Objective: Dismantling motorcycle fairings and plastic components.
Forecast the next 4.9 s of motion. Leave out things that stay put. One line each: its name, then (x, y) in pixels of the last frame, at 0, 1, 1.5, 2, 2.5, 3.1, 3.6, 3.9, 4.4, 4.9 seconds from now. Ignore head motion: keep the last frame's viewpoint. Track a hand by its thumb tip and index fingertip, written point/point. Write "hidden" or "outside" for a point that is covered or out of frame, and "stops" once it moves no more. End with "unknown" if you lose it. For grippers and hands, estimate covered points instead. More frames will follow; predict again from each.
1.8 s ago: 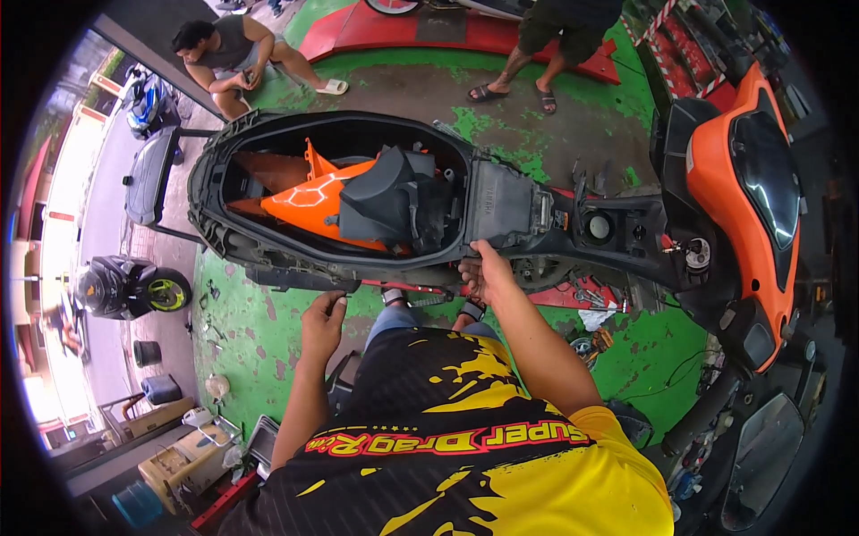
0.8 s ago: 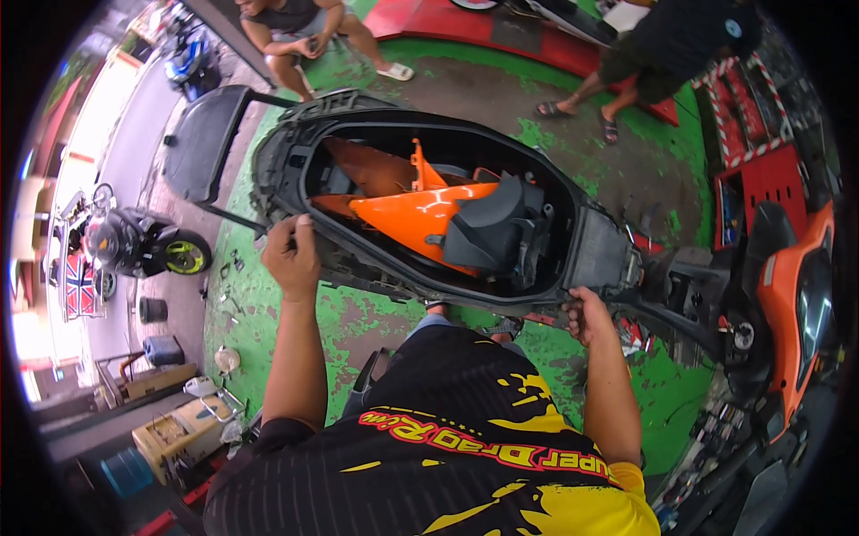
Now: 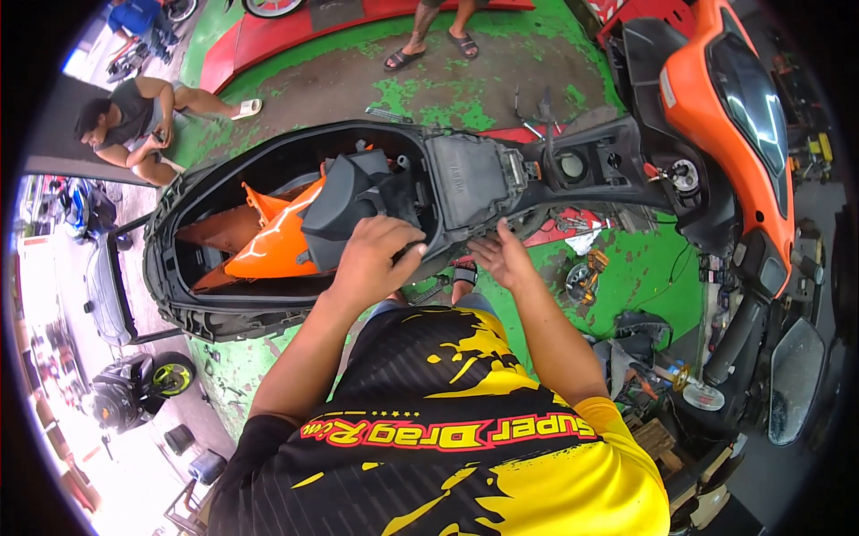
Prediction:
left hand: (416, 250)/(415, 239) (386, 258)/(383, 252) (412, 207)/(411, 188) (442, 136)/(435, 130) (449, 124)/(438, 121) (444, 135)/(428, 128) (441, 135)/(434, 129) (441, 137)/(433, 131) (446, 133)/(439, 127) (452, 133)/(444, 123)
right hand: (502, 221)/(486, 232) (509, 215)/(488, 223) (511, 211)/(494, 220) (509, 214)/(490, 226) (510, 212)/(490, 222) (510, 216)/(492, 228) (506, 219)/(488, 218) (551, 213)/(542, 222) (631, 187)/(648, 199) (631, 194)/(649, 209)

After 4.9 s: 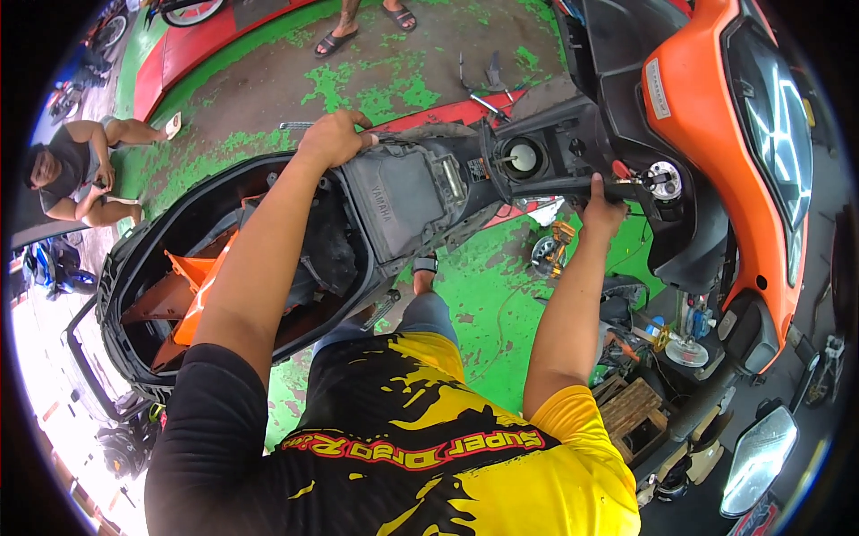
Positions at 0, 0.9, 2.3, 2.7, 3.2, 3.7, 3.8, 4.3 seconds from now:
right hand: (592, 177)/(613, 189) (451, 178)/(447, 168) (639, 191)/(652, 193) (648, 203)/(648, 200) (644, 206)/(644, 200) (662, 215)/(666, 202) stops

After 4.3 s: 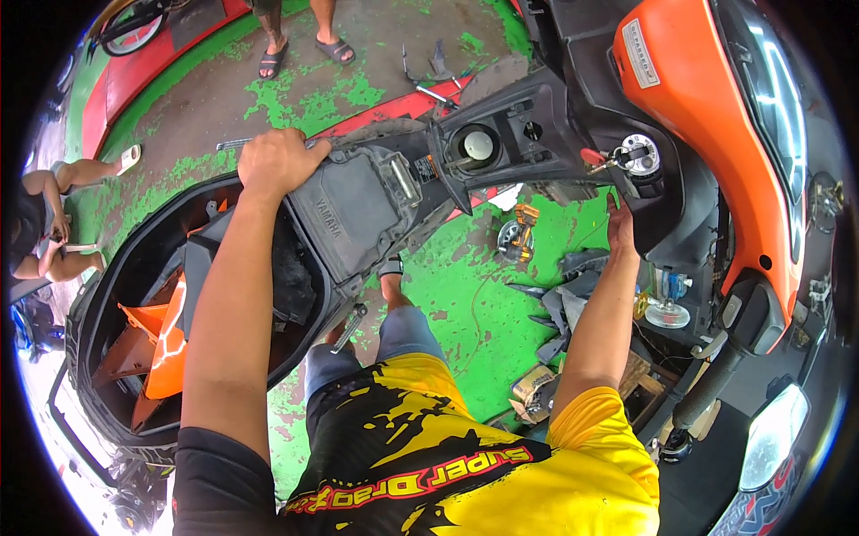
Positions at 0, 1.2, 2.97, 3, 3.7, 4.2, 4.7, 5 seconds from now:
black plastic centre tunnel cover: (510, 137) (503, 135) (504, 159) (501, 158) (509, 162) (518, 138) (508, 137) (511, 134)
left hand: (324, 144)/(296, 146) (318, 133)/(295, 133) (411, 331)/(411, 321) (401, 338)/(399, 328) (388, 353)/(386, 345) (411, 336)/(407, 326) (399, 333)/(397, 321) (392, 322)/(391, 307)
right hand: (634, 195)/(634, 179) (508, 340)/(511, 336) (583, 175)/(612, 161) (586, 173)/(611, 161) (602, 178)/(604, 177) (600, 180)/(606, 166) (614, 185)/(613, 184) (621, 190)/(623, 192)

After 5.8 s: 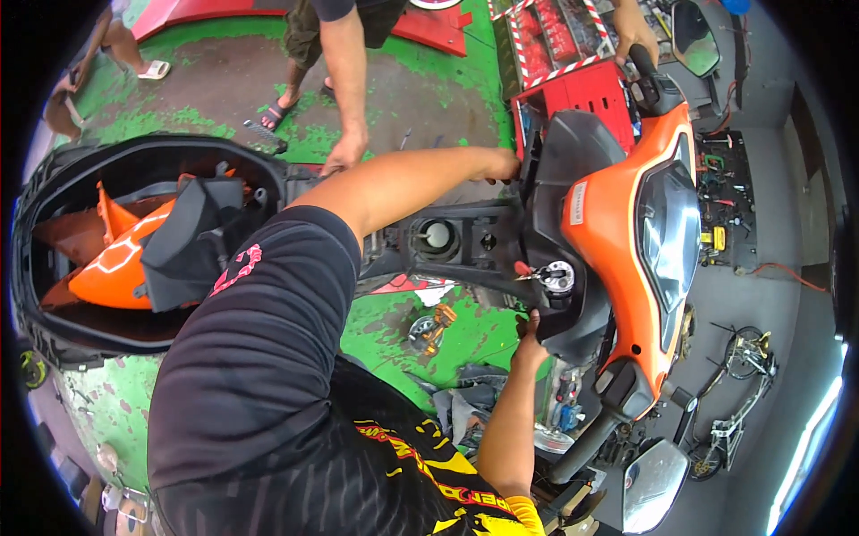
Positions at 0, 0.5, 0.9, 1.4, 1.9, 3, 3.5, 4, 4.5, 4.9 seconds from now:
black plastic centre tunnel cover: (470, 241) (471, 242) (471, 242) (467, 239) (469, 238) (476, 237) (476, 233) (478, 241) (490, 285) (471, 340)
left hand: (526, 173)/(521, 179) (554, 172)/(555, 188) (558, 180)/(560, 188) (552, 172)/(555, 170) (555, 162)/(560, 170) (541, 168)/(556, 168) (540, 156)/(549, 153) (554, 154)/(548, 161) (570, 216)/(565, 217) (507, 379)/(516, 342)
right hand: (534, 315)/(539, 310) (533, 312)/(528, 307) (528, 319)/(523, 314) (527, 320)/(518, 316) (525, 323)/(526, 320) (541, 335)/(538, 314) (535, 346)/(536, 322) (535, 363)/(533, 343) (544, 405)/(552, 372) (499, 414)/(508, 400)

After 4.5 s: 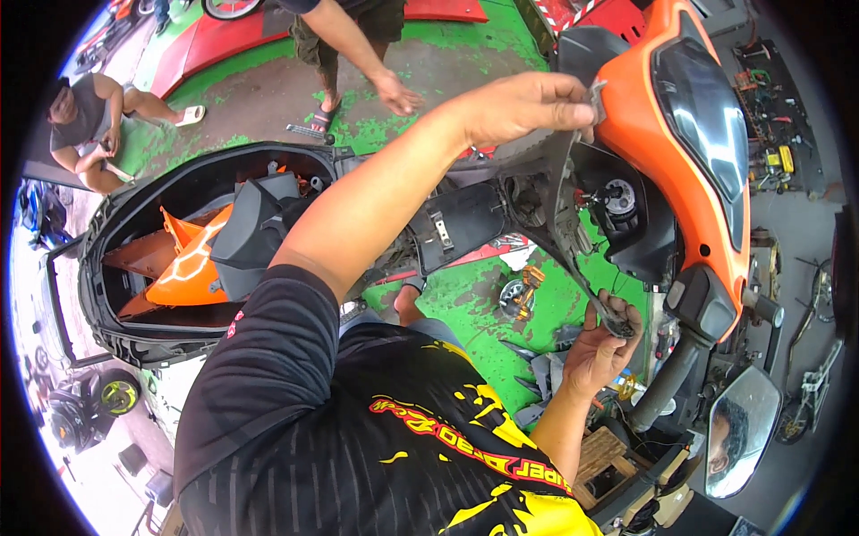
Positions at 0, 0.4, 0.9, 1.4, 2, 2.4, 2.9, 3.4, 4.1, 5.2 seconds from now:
black plastic centre tunnel cover: (537, 212) (535, 278) (536, 250) (534, 291) (544, 311) (582, 309) (584, 265) (570, 239) (561, 319) (579, 405)
left hand: (590, 117)/(593, 126) (568, 309)/(576, 270) (587, 393)/(602, 369) (646, 392)/(649, 372) (637, 346)/(638, 329) (588, 351)/(579, 332) (477, 381)/(461, 361) (381, 450)/(361, 445) (387, 425)/(370, 416) (389, 415)/(373, 408)
right hand: (619, 343)/(627, 307) (581, 364)/(589, 348) (585, 361)/(590, 351) (634, 338)/(634, 327) (634, 281)/(635, 273) (640, 276)/(640, 268) (631, 239)/(630, 232) (615, 223)/(614, 219) (624, 294)/(623, 291) (660, 393)/(661, 391)

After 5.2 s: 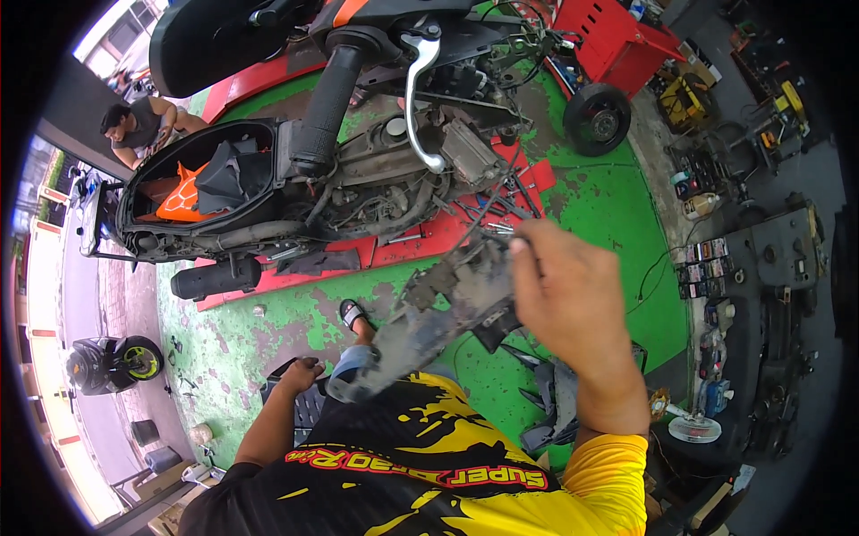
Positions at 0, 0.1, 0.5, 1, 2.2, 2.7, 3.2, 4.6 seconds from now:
black plastic centre tunnel cover: (436, 306) (410, 310) (429, 251) (447, 216) (449, 232) stops
left hand: (322, 366)/(315, 362) (316, 372)/(310, 366) (309, 383)/(302, 380) (311, 379)/(305, 376) (319, 371)/(313, 369) (283, 190)/(301, 183) (325, 69)/(365, 86) (316, 115)/(298, 119)
right hand: (527, 247)/(531, 246) (489, 245)/(495, 247) (480, 226)/(484, 225) (481, 204)/(489, 203) (486, 313)/(499, 297) (493, 380)/(498, 380) (463, 420)/(469, 413) (550, 333)/(548, 335)

